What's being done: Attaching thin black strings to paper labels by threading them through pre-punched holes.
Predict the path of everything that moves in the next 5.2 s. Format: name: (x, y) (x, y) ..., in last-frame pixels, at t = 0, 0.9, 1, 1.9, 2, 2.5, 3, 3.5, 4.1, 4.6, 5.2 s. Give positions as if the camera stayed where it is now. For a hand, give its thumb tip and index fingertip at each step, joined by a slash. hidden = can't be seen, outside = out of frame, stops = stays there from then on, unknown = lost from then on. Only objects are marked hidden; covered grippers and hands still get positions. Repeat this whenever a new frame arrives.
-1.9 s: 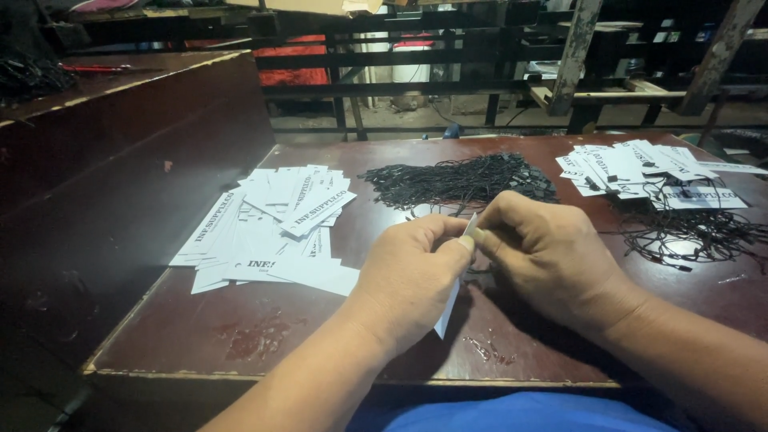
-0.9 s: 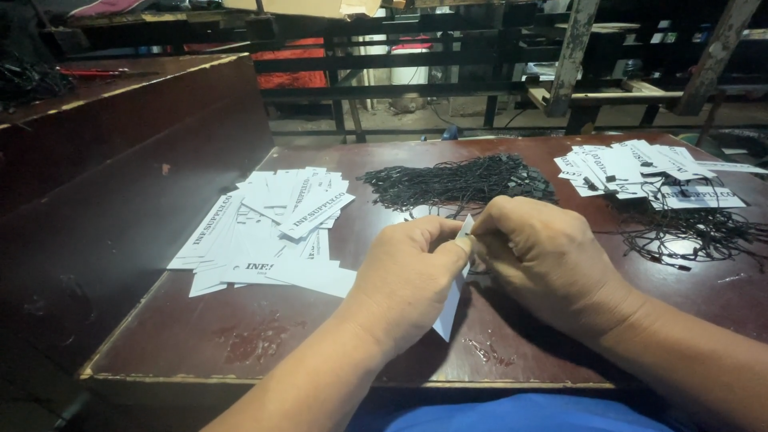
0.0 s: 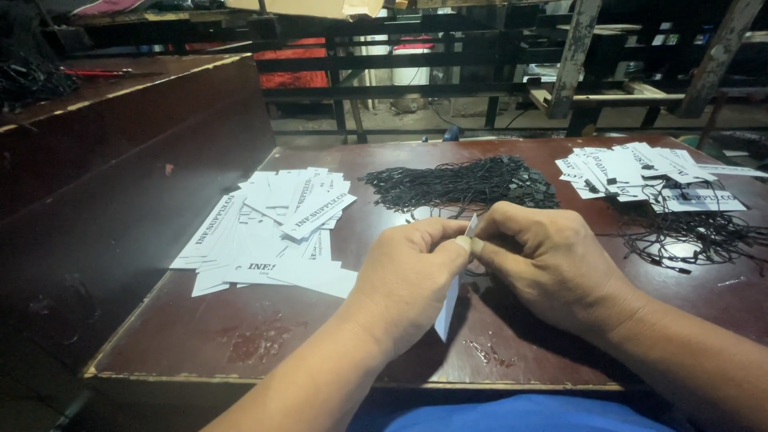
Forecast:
white printed paper label: (452, 288) (451, 293) (450, 293) (451, 294) (451, 294) (470, 296) (500, 299) (469, 306) (479, 305) (466, 306) (464, 310)
left hand: (464, 243)/(486, 239) (462, 237)/(478, 250) (463, 240)/(477, 248) (464, 241)/(478, 245) (466, 243)/(480, 242) (456, 240)/(464, 252) (461, 239)/(457, 255) (462, 232)/(455, 252) (463, 232)/(453, 249) (462, 238)/(459, 256) (461, 241)/(459, 257)
right hand: (471, 245)/(478, 252) (476, 241)/(479, 252) (478, 243)/(480, 251) (480, 242)/(481, 251) (478, 243)/(482, 251) (470, 248)/(477, 250) (468, 257)/(475, 255) (478, 249)/(488, 261) (472, 258)/(479, 259) (472, 254)/(495, 262) (471, 256)/(490, 264)

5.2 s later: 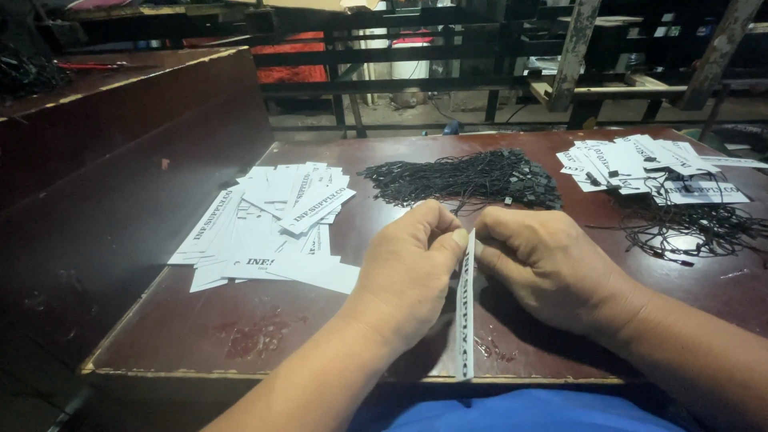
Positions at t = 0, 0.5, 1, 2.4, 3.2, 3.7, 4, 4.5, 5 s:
white printed paper label: (466, 305) (462, 301) (500, 296) (509, 194) (526, 170) (521, 173) (529, 167) (546, 157) (571, 150)
thin black string: hidden hidden hidden (463, 240) (449, 221) (455, 234) (463, 243) (485, 237) (519, 229)
left hand: (462, 235)/(459, 251) (458, 233)/(453, 256) (451, 228)/(448, 253) (451, 231)/(454, 254) (425, 213)/(433, 227) (415, 208)/(410, 213) (442, 217)/(433, 233) (475, 264)/(456, 279) (460, 239)/(452, 258)
right hand: (472, 250)/(492, 258) (467, 244)/(483, 251) (464, 268)/(462, 251) (472, 240)/(495, 266) (485, 222)/(476, 222) (482, 219)/(469, 225) (486, 212)/(477, 221) (506, 202)/(507, 236) (522, 188)/(522, 214)

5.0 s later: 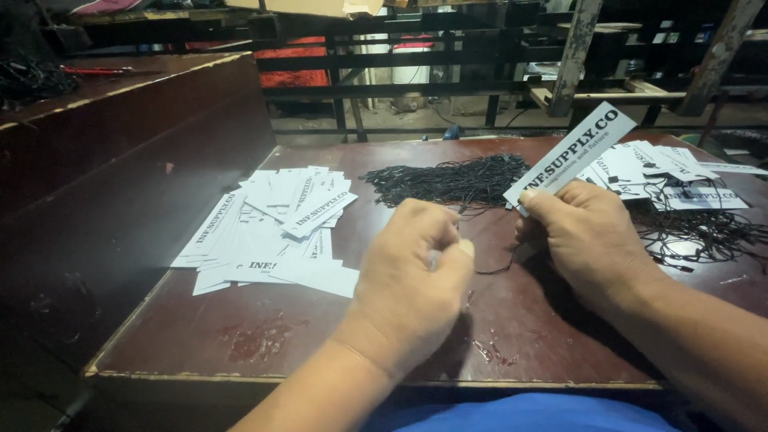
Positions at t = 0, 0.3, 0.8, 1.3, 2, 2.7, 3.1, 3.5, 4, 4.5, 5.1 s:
white printed paper label: (570, 156) (561, 163) (548, 159) (526, 171) (558, 172) (645, 142) (694, 139) (676, 165) (673, 165) stops
thin black string: (518, 234) (525, 250) (559, 249) hidden hidden (573, 239) (625, 227) (623, 228) (595, 236) hidden hidden
thin black string: (496, 270) (501, 265) (508, 258) (508, 254) (505, 253) (499, 252) (502, 250) (502, 251) (498, 253) (505, 248) (515, 245)
left hand: (460, 244)/(453, 263) (496, 301)/(482, 314) (482, 291)/(467, 305) (472, 276)/(463, 290) (475, 271)/(466, 287) (466, 268)/(472, 281) stops
right hand: (522, 193)/(521, 218) (536, 190)/(520, 192) (579, 153)/(527, 168) (527, 198)/(536, 187) (555, 204)/(561, 172) (639, 159)/(649, 145) (693, 163)/(701, 137) (694, 169)/(692, 154) (606, 191)/(599, 173) (551, 231)/(550, 237) (557, 227)/(566, 234)

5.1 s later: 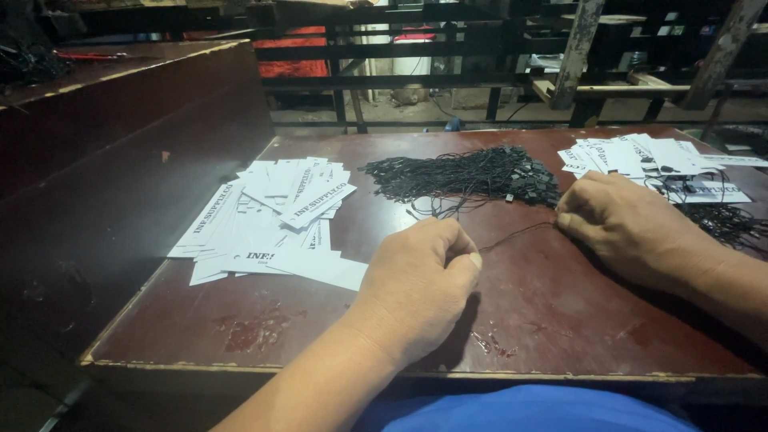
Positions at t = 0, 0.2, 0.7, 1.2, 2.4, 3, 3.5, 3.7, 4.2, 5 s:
thin black string: (516, 233) (522, 229) (512, 246) (516, 245) (539, 240) (513, 226) (509, 246) (507, 255) (506, 222) (506, 212)
left hand: (463, 258)/(472, 275) (463, 259)/(472, 275) (463, 259)/(472, 275) (466, 258)/(473, 274) (545, 269)/(539, 269) (462, 232)/(450, 255) (504, 255)/(489, 260) (503, 251)/(481, 262) (468, 228)/(465, 249) (461, 221)/(457, 247)
right hand: (559, 218)/(567, 224) (577, 195)/(576, 211) (541, 232)/(522, 210) (553, 233)/(573, 232) (546, 227)/(554, 228) (564, 218)/(556, 212) (500, 277)/(498, 256) (508, 257)/(514, 258) (540, 218)/(536, 237) (539, 222)/(533, 240)

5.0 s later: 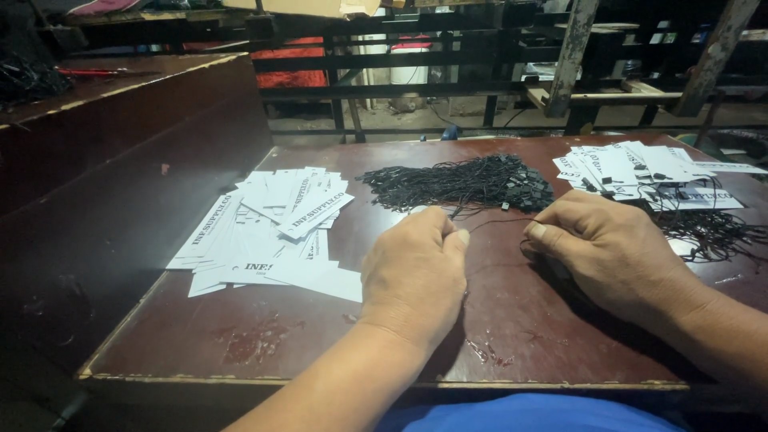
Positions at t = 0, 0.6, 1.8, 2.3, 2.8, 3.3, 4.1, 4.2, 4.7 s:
thin black string: (500, 222) (497, 267) (512, 260) (531, 263) stops
white printed paper label: (317, 214) (317, 214) (317, 214) (317, 214) (320, 210) (318, 210) (299, 193) (298, 190) (299, 197)
left hand: (456, 231)/(453, 257) (493, 252)/(473, 275) (502, 260)/(477, 275) (448, 245)/(431, 237) (315, 210)/(287, 208) (313, 219)/(277, 217) (276, 202)/(279, 213) (275, 201)/(271, 213) (273, 203)/(275, 222)
right hand: (534, 231)/(528, 249) (500, 265)/(504, 246) (524, 229)/(526, 244) (533, 225)/(532, 237) (531, 230)/(529, 241) stops

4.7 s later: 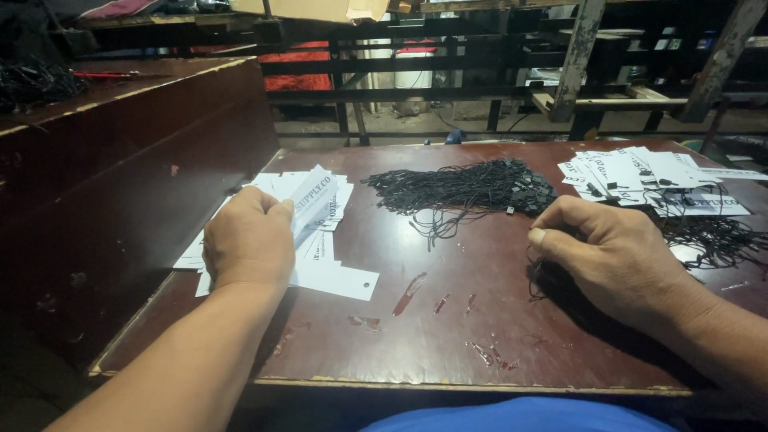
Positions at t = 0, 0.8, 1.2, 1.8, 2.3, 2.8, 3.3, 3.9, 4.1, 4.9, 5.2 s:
white printed paper label: (308, 200) (307, 216) (304, 215) (300, 205) (312, 210) (297, 198) (299, 201) (287, 187) (293, 197) (313, 176) (358, 190)
left hand: (281, 206)/(283, 224) (290, 222)/(277, 231) (281, 231)/(272, 230) (285, 223)/(278, 203) (293, 208)/(291, 230) (280, 199)/(275, 218) (275, 205)/(278, 218) (259, 191)/(261, 206) (263, 208)/(270, 189) (312, 193)/(312, 177) (362, 210)/(362, 165)

